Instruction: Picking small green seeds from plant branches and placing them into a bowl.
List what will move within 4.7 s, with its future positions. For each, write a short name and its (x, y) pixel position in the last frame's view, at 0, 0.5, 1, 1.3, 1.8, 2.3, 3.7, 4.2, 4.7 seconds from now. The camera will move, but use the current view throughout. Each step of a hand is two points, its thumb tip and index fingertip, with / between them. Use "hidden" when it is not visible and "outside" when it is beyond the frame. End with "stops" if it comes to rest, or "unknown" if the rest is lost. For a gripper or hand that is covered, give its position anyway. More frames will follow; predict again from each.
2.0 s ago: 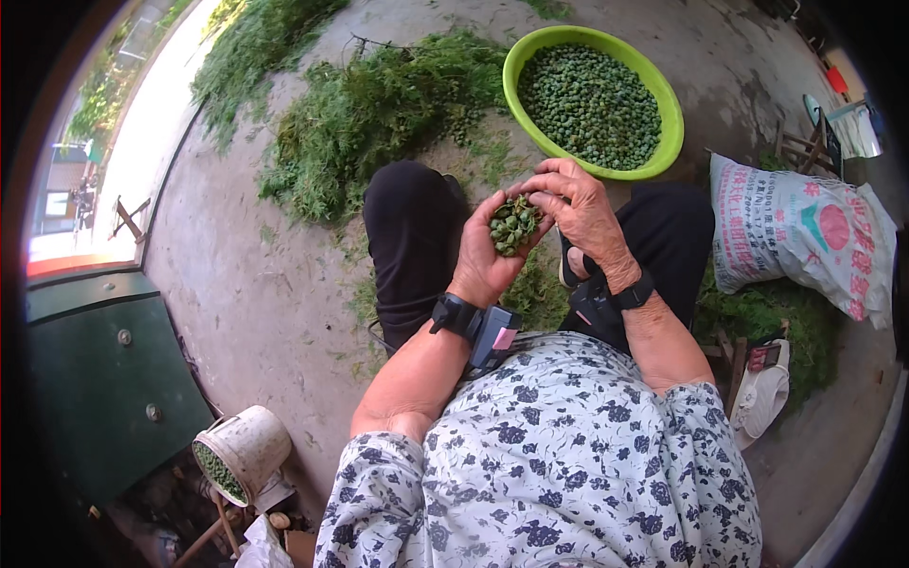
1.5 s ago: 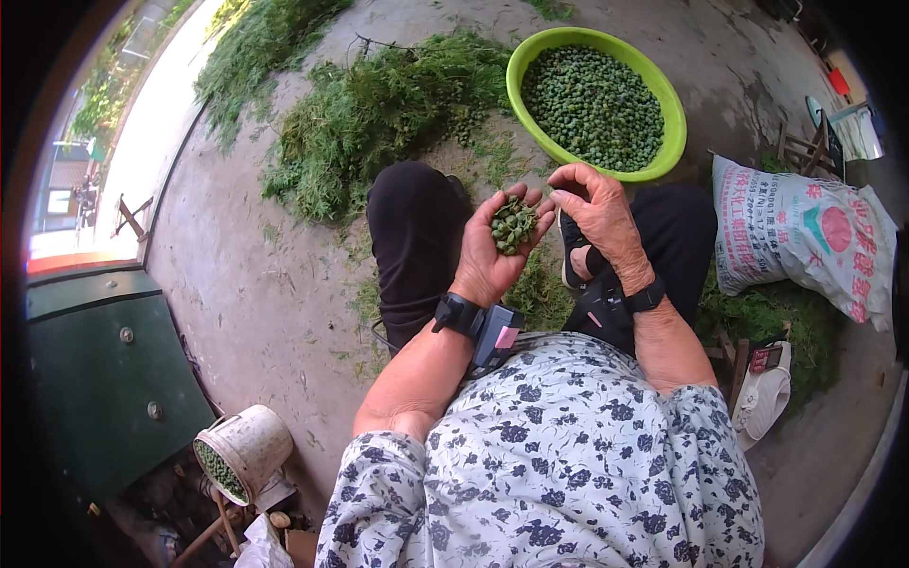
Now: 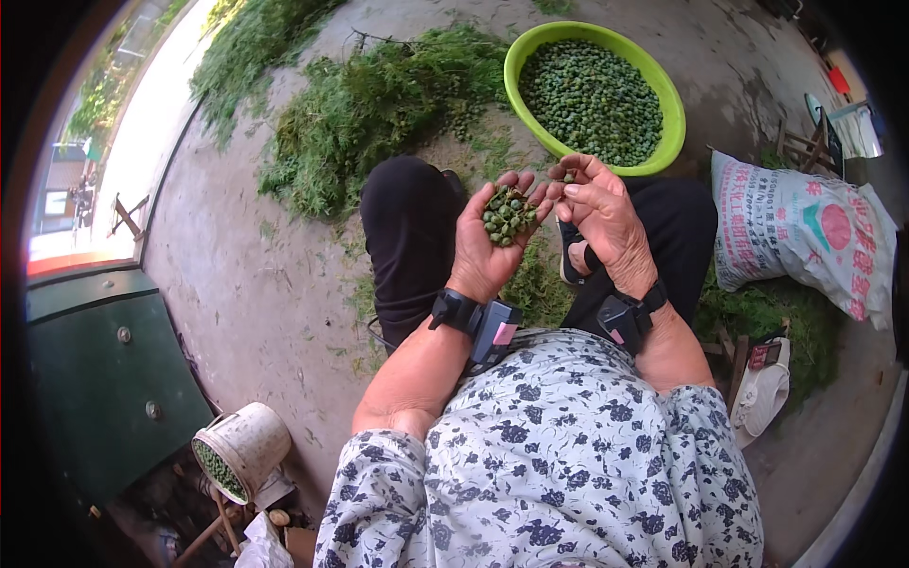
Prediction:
handful of green seeds: (507, 214) (506, 214) (502, 214) (500, 212) (502, 216) (502, 218) (515, 223) (410, 123) (364, 101)
left hand: (490, 184)/(513, 176) (489, 184)/(511, 177) (483, 183)/(507, 173) (481, 183)/(505, 173) (483, 183)/(504, 175) (487, 185)/(509, 176) (510, 180)/(534, 190) (409, 87)/(426, 95) (360, 69)/(375, 71)
right hand: (570, 177)/(563, 172) (544, 189)/(541, 190) (537, 212)/(531, 198) (554, 201)/(550, 194) (648, 122)/(633, 124) (527, 206)/(523, 192) (524, 185)/(520, 190) (537, 116)/(533, 122) (506, 181)/(505, 180)

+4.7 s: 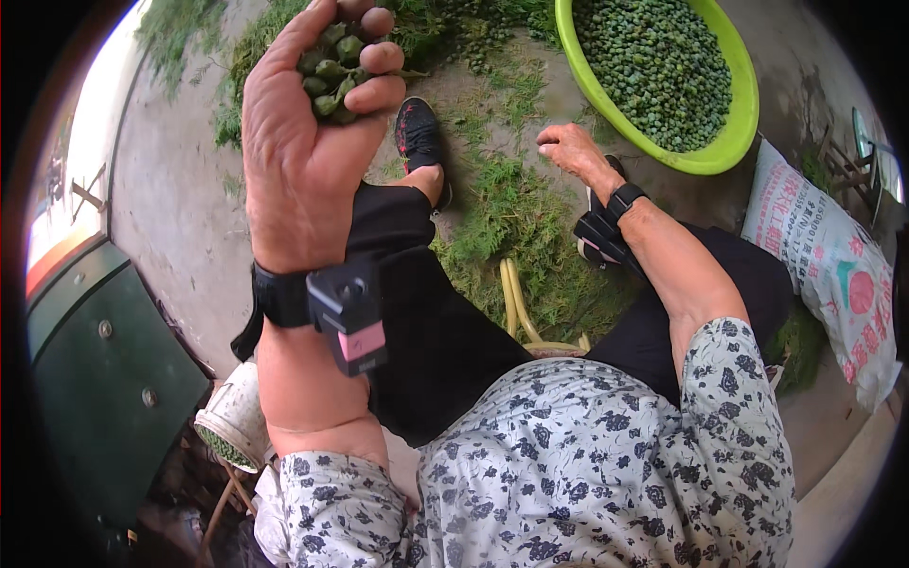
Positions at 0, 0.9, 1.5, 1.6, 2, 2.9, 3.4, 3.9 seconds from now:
handful of green seeds: (335, 71) (289, 77) (312, 64) (311, 62) hidden hidden hidden hidden
left hand: (323, 5)/(356, 6) (245, 63)/(288, 50) (259, 55)/(307, 48) (262, 53)/(312, 54) (269, 23)/(326, 5) (273, 24)/(332, 9) (279, 21)/(337, 12) (282, 22)/(335, 14)
right hand: (539, 142)/(537, 138) (466, 128)/(459, 127) (494, 80)/(495, 78) (488, 78)/(492, 74) (495, 69)/(493, 62) (489, 81)/(488, 73) (480, 75)/(476, 67) (504, 70)/(505, 66)

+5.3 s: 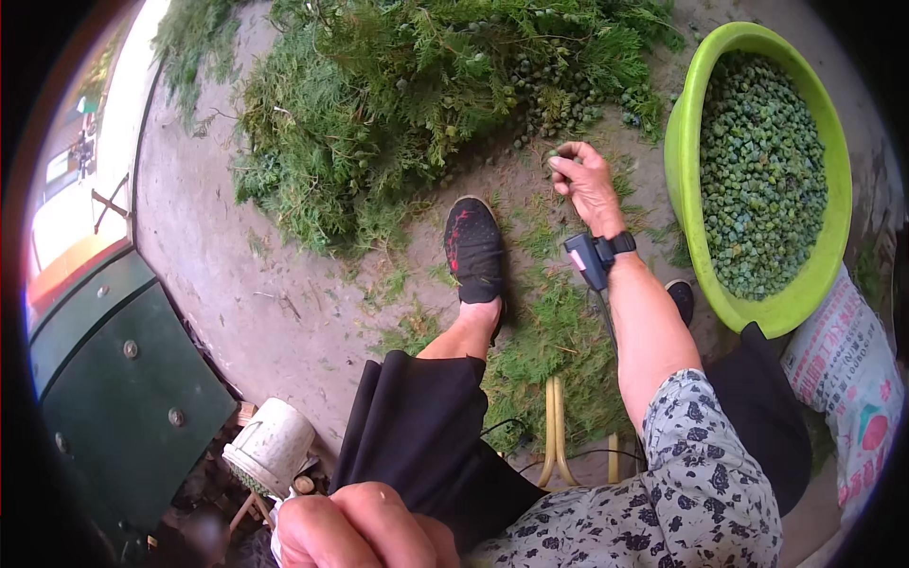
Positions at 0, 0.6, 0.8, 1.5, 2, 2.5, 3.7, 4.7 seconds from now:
handful of green seeds: hidden hidden hidden hidden hidden hidden (531, 434) (364, 410)
left hand: outside outside outside outside outside outside (398, 380)/(486, 403) (192, 329)/(158, 256)
right hand: (558, 159)/(561, 148) (551, 156)/(559, 141) (565, 155)/(569, 144) (554, 173)/(554, 165) (522, 145)/(517, 136) (527, 159)/(530, 153) (807, 372)/(727, 262) unknown

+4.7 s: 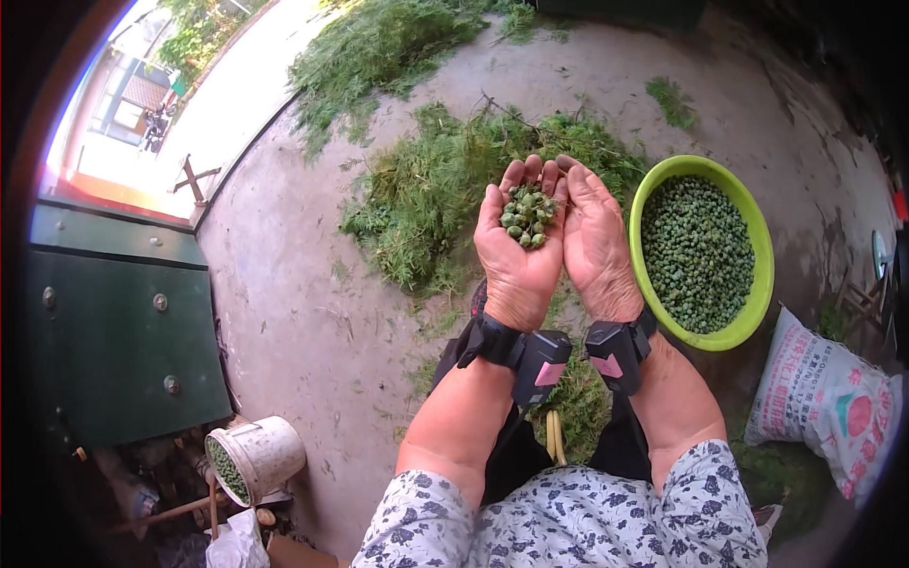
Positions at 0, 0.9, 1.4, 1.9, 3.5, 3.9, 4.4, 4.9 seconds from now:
handful of green seeds: (527, 216) (558, 219) (570, 230) (538, 210) (562, 218) stops
left hand: (493, 185)/(518, 165) (528, 188)/(549, 171) (543, 193)/(571, 178) (502, 180)/(531, 155) (531, 182)/(566, 162) (531, 181)/(566, 161) (537, 183)/(571, 165) (538, 182)/(574, 165)
right hand: (582, 165)/(559, 158) (639, 173)/(608, 159) (616, 158)/(593, 137) (570, 212)/(566, 186) (592, 193)/(587, 179) (608, 179)/(601, 170) (591, 199)/(587, 192) (593, 196)/(589, 181)

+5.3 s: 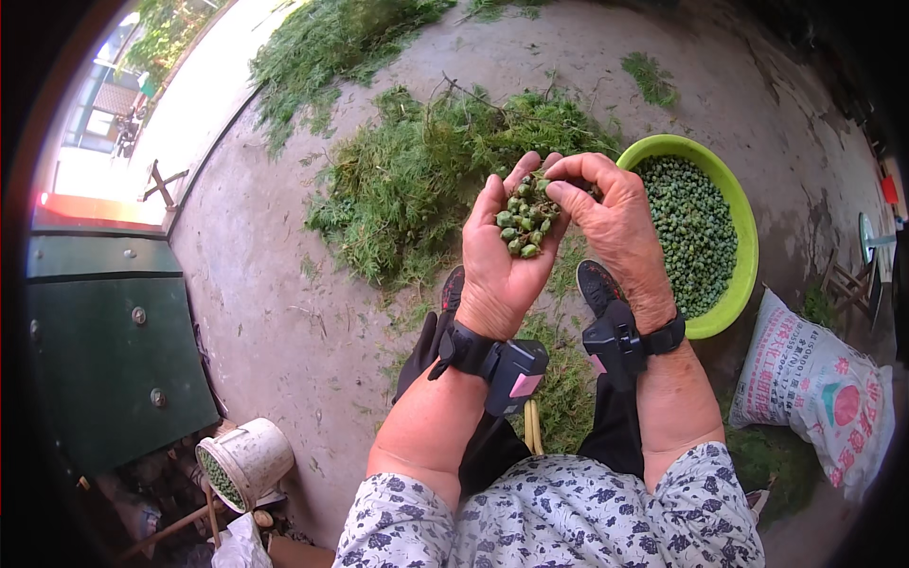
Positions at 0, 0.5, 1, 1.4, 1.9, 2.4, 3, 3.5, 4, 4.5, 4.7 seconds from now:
handful of green seeds: (527, 217) (523, 215) (529, 219) (532, 218) (531, 217) (540, 230) (541, 232) (522, 222) (523, 216) stops
left hand: (494, 178)/(535, 156) (489, 177)/(528, 154) (496, 179)/(536, 157) (497, 179)/(538, 158) (496, 179)/(536, 157) (507, 182)/(544, 170) (509, 184)/(539, 174) (488, 195)/(519, 175) (489, 183)/(525, 160) stops
right hand: (556, 187)/(554, 178) (554, 189)/(557, 183) (561, 187)/(560, 177) (577, 175)/(571, 166) (582, 171)/(574, 165) (563, 185)/(557, 172) (558, 189)/(555, 179) (582, 171)/(571, 173) (553, 203)/(552, 187) (551, 204)/(550, 191) (564, 189)/(558, 183)

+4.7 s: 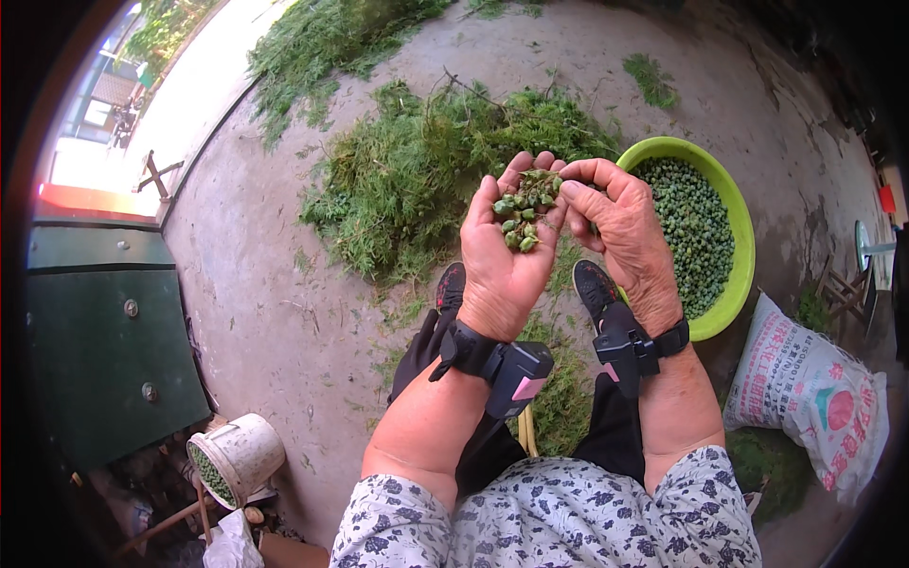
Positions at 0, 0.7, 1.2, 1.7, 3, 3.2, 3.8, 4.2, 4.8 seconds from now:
handful of green seeds: (525, 210) (537, 211) (543, 212) (539, 219) (543, 214) (543, 214) (544, 222) (549, 225) (555, 233)
small bunch of green seeds: hidden hidden hidden hidden (596, 188) (618, 191) (600, 214) (596, 205) (590, 191)
left hand: (491, 179)/(528, 155) (502, 175)/(544, 156) (504, 171)/(551, 151) (507, 171)/(556, 150) (507, 174)/(554, 152) (505, 171)/(553, 150) (509, 170)/(566, 154) (514, 172)/(571, 158) (525, 175)/(581, 161)
right hand: (569, 188)/(562, 181) (751, 175)/(762, 168) (576, 213)/(585, 191) (572, 210)/(566, 193) (606, 185)/(598, 175) (624, 175)/(614, 161) (564, 219)/(570, 202) (578, 207)/(573, 192) (587, 199)/(577, 184)

